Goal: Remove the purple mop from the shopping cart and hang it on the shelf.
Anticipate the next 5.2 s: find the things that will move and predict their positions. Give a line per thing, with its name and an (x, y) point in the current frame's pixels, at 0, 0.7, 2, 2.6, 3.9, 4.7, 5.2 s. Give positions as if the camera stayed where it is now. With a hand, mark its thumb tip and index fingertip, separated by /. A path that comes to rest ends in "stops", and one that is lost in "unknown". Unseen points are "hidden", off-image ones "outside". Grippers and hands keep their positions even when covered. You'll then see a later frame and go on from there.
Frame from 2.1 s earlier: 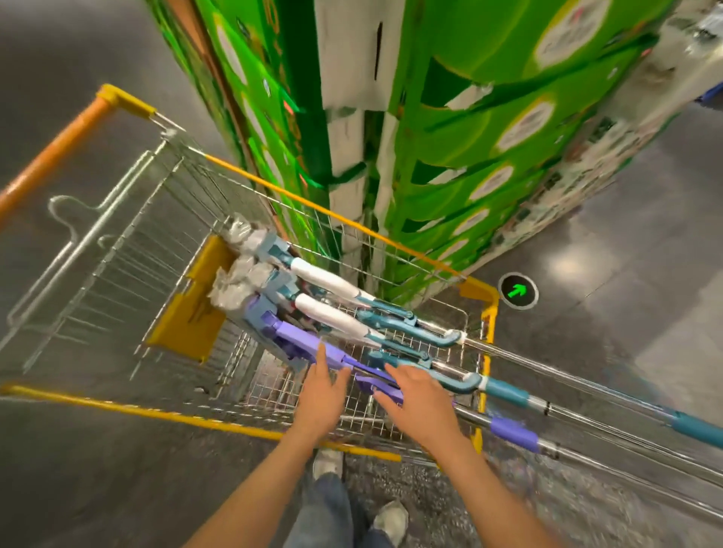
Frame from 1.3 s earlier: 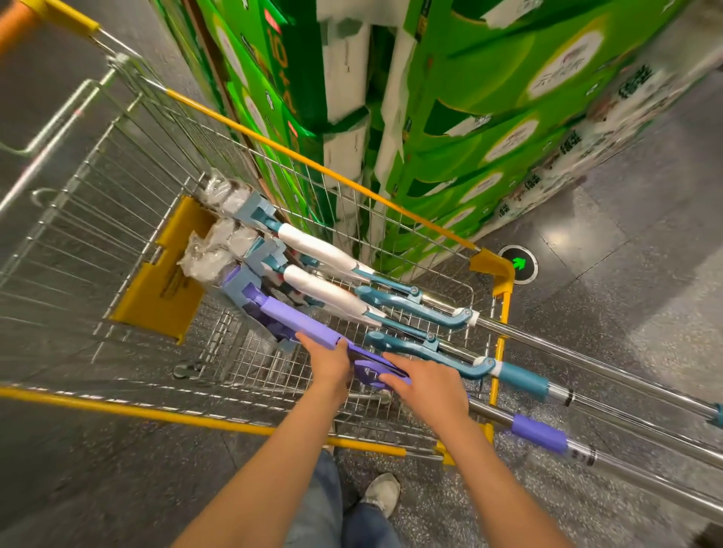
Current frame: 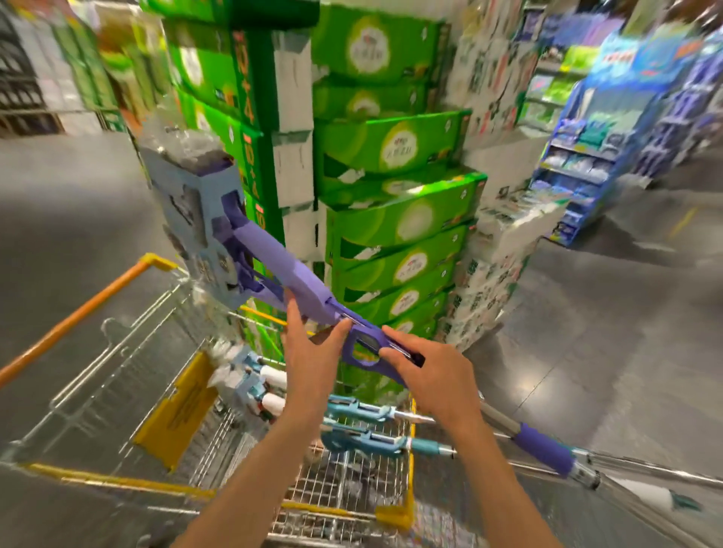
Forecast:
purple sponge mop: (373, 345) (430, 242) hidden hidden hidden hidden hidden
left hand: (346, 317)/(291, 284) (403, 203)/(375, 128) unknown
right hand: (381, 347)/(381, 325) (457, 237)/(459, 214) unknown

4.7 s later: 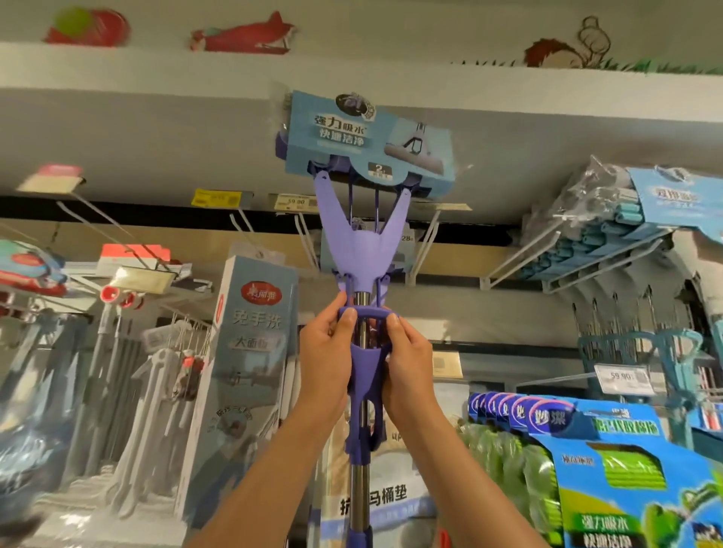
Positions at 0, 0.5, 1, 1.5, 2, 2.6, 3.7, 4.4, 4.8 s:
purple sponge mop: (366, 364) (371, 358) (370, 351) (356, 349) (353, 353) (360, 351) (365, 374) (359, 376) (360, 378)
left hand: (348, 311)/(344, 289) (355, 307)/(347, 289) (363, 299)/(369, 291) (343, 305)/(356, 302) (336, 315)/(340, 302) (345, 314)/(349, 302) (351, 345)/(356, 333) (346, 347)/(350, 338) (348, 350)/(350, 335)
right hand: (387, 318)/(369, 315) (390, 313)/(370, 313) (388, 313)/(372, 315) (377, 315)/(362, 317) (371, 318)/(356, 318) (375, 317)/(370, 305) (378, 346)/(373, 334) (373, 348)/(369, 337) (368, 356)/(374, 340)

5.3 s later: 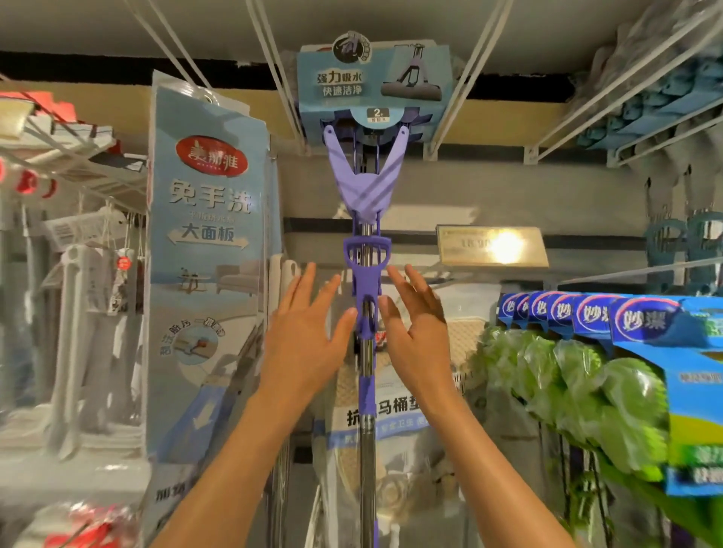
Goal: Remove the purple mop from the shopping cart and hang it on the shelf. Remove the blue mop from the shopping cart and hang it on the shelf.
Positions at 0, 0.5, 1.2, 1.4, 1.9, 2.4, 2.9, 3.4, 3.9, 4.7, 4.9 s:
left hand: (353, 306)/(337, 269) outside/(299, 488) unknown
right hand: (383, 294)/(387, 268) outside/(364, 449) unknown

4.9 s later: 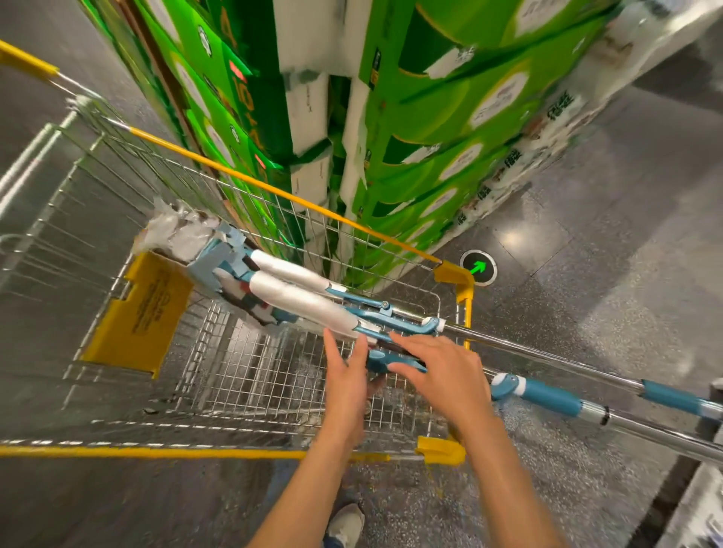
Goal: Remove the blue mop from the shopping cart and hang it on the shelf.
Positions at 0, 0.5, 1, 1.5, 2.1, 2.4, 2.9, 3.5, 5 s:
blue and white sponge mop: (392, 358) (456, 430) outside hidden hidden hidden hidden hidden hidden
left hand: (364, 339)/(329, 319) (416, 395)/(345, 335) unknown
right hand: (388, 358)/(388, 324) (451, 436)/(452, 371) outside unknown

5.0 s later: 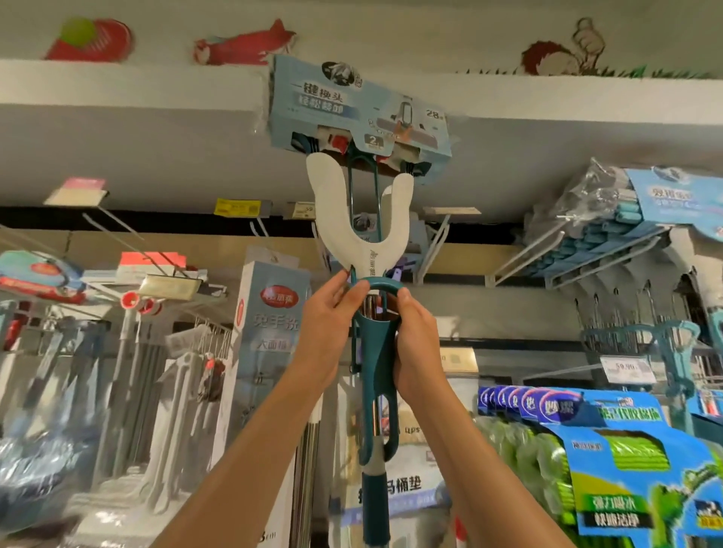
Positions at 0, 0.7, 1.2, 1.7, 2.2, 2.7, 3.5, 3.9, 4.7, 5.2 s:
blue and white sponge mop: (377, 345) (386, 368) (388, 390) (388, 383) (392, 404) (394, 383) (379, 381) (375, 382) (387, 379) (405, 364)
left hand: (365, 283)/(368, 267) (380, 321)/(375, 296) (386, 342)/(368, 313) (387, 335)/(361, 304) (387, 357)/(367, 329) (399, 330)/(379, 308) (382, 335)/(363, 311) (377, 337)/(356, 311) (368, 288)/(348, 264) (386, 287)/(360, 257)
right hand: (399, 289)/(374, 290) (407, 319)/(381, 321) (408, 342)/(384, 341) (406, 333)/(381, 336) (408, 355)/(384, 356) (413, 341)/(389, 340) (399, 342)/(383, 338) (400, 318)/(386, 325) (393, 302)/(388, 306) (408, 290)/(401, 290)

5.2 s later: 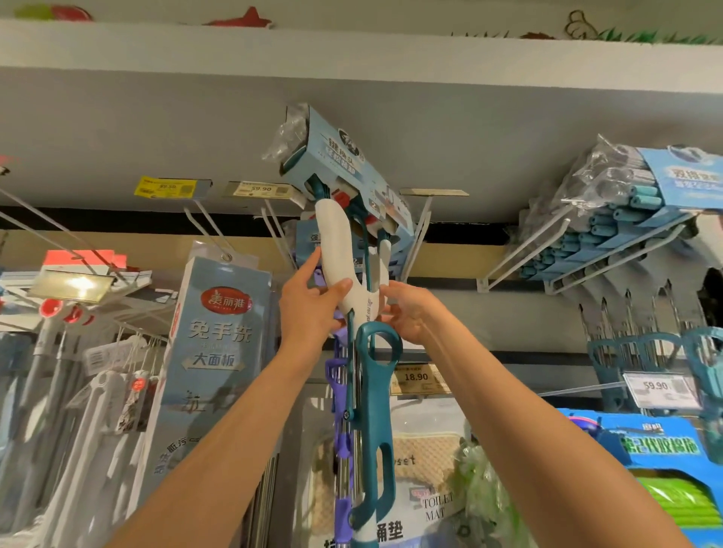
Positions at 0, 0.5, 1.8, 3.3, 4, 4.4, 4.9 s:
blue and white sponge mop: (375, 384) (369, 378) (361, 391) (349, 395) (340, 394) (340, 397) (320, 393)
left hand: (349, 284)/(318, 248) (348, 280)/(321, 244) (340, 305)/(321, 277) (329, 317)/(318, 298) (323, 315)/(311, 296) (318, 308)/(310, 293) (295, 295)/(285, 269)
right hand: (380, 290)/(373, 290) (378, 289)/(375, 294) (380, 299)/(382, 300) (371, 314)/(370, 322) (364, 309)/(364, 317) (357, 307)/(370, 314) (344, 278)/(363, 256)

